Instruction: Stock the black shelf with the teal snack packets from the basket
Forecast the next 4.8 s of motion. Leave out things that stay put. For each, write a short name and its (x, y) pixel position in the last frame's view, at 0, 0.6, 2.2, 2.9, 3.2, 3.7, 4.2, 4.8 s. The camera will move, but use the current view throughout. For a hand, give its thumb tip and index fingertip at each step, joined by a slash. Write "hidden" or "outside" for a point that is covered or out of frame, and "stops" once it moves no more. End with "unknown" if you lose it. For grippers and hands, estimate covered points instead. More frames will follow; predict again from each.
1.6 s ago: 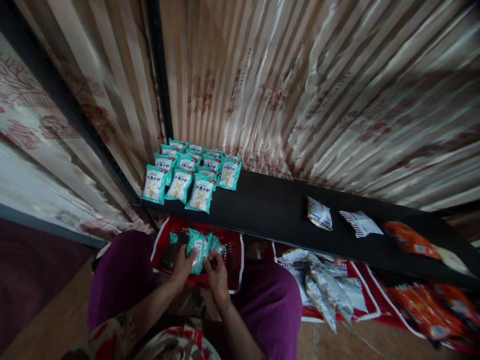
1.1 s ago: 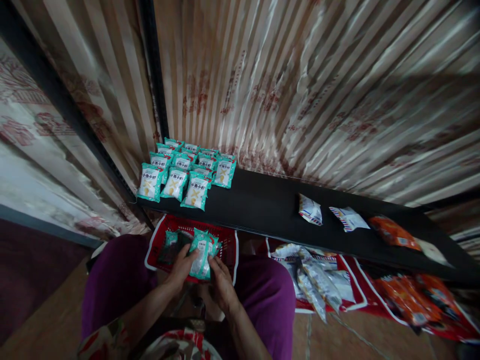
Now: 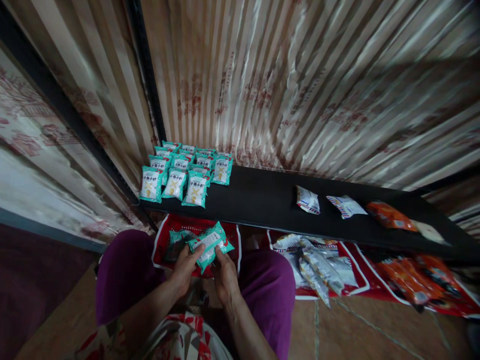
teal snack packet: (209, 246) (207, 245) (203, 258) (205, 247) (207, 246) (213, 242) (210, 239) (197, 247)
right hand: (217, 247)/(214, 244) (223, 242)/(218, 242) (215, 253)/(211, 252) (216, 252)/(211, 251) (217, 249)/(213, 251) (217, 249)/(220, 246) (210, 257)/(213, 244) (211, 261)/(208, 254)

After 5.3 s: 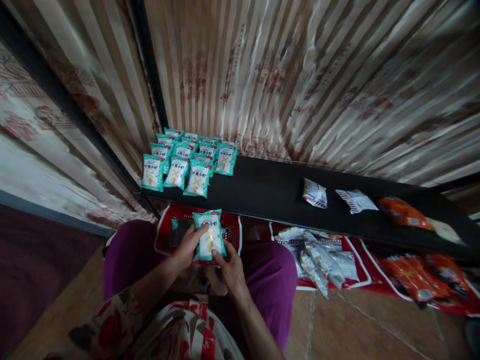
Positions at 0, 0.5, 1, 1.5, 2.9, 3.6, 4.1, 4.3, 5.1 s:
teal snack packet: (209, 236) (210, 235) (208, 238) (215, 233) (235, 191) (232, 175) (226, 169) (225, 169) (224, 166)
left hand: (209, 225)/(207, 224) (210, 212)/(208, 218) (210, 211)/(206, 222) (212, 213)/(212, 221) (222, 202)/(221, 199) (223, 198)/(224, 186) (222, 193)/(223, 179) stops
right hand: (213, 250)/(217, 240) (213, 249)/(220, 240) (216, 244)/(211, 237) (219, 236)/(215, 232) (235, 196)/(235, 193) (231, 179)/(233, 177) (227, 173)/(228, 171) (227, 173)/(228, 170) (229, 174)/(233, 169)

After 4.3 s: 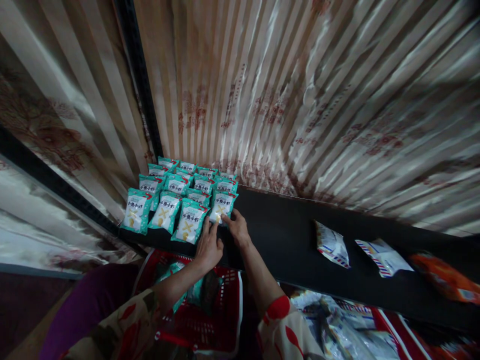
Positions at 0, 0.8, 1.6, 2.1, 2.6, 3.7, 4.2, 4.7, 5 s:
teal snack packet: (196, 292) (196, 292) (196, 292) (196, 292) (202, 272) (195, 307) outside outside outside
left hand: (217, 241)/(219, 222) (218, 241)/(219, 223) (192, 311)/(199, 305) (201, 304)/(205, 294) (199, 297)/(202, 290) (187, 300)/(190, 289) (190, 301)/(195, 286) (188, 305)/(183, 289) (195, 326)/(191, 301)
right hand: (223, 215)/(225, 209) (225, 216)/(230, 209) (206, 300)/(205, 293) unknown

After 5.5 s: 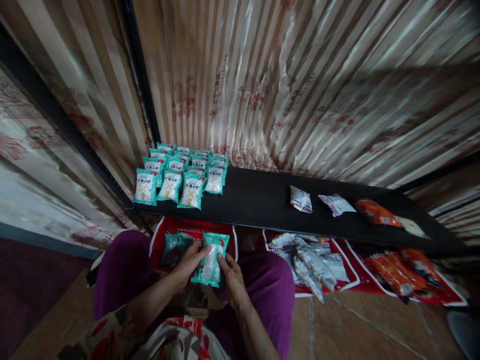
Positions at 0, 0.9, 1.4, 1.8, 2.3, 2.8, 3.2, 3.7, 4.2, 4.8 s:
teal snack packet: (211, 259) (203, 258) (200, 263) (209, 259) (210, 245) (206, 255) (207, 254) (209, 250) (214, 246) (218, 235)
left hand: (213, 247)/(211, 245) (205, 237)/(200, 238) (195, 237)/(191, 239) (198, 246)/(195, 243) (208, 257)/(205, 250) (209, 254)/(209, 251) (214, 259)/(208, 252) (212, 252)/(208, 246) (215, 248)/(210, 241) (219, 245)/(212, 231)
right hand: (219, 254)/(215, 251) (212, 259)/(208, 249) (203, 266)/(204, 254) (210, 260)/(213, 251) (211, 259)/(216, 247) (217, 261)/(214, 249) (216, 262)/(214, 253) (217, 260)/(216, 249) (219, 256)/(216, 248) (223, 247)/(221, 237)

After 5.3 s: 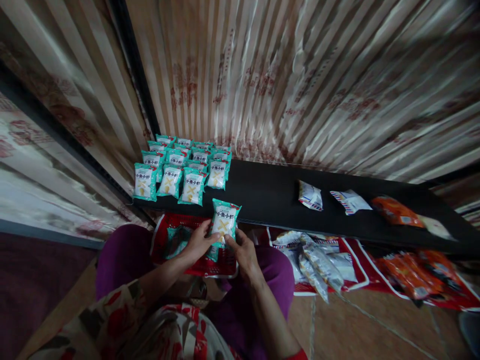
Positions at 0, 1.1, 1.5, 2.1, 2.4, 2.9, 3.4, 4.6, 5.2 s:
teal snack packet: (223, 222) (226, 194) (221, 189) (217, 186) stops
left hand: (220, 235)/(216, 222) (218, 223)/(221, 206) (215, 220)/(220, 203) (212, 216)/(216, 201) (212, 216)/(216, 201) (212, 216)/(216, 203) (211, 217)/(216, 204) (211, 220)/(217, 208) (210, 222)/(215, 211)
right hand: (226, 235)/(226, 227) (226, 203)/(227, 198) (223, 199)/(224, 193) (220, 196)/(221, 190) (220, 196)/(221, 190) (219, 195)/(221, 189) (220, 195)/(222, 190) (220, 198)/(223, 190) (220, 200)/(223, 193)

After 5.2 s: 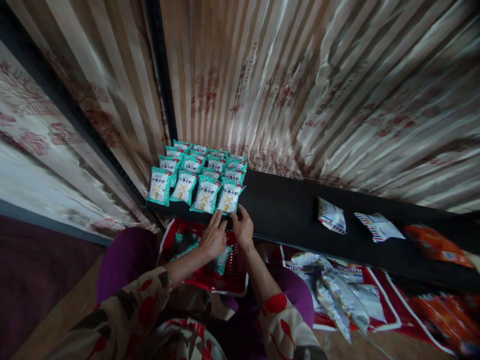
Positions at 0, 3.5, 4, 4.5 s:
teal snack packet: (223, 260) (214, 253) stops
right hand: (234, 213)/(237, 205) (219, 238)/(219, 242) unknown

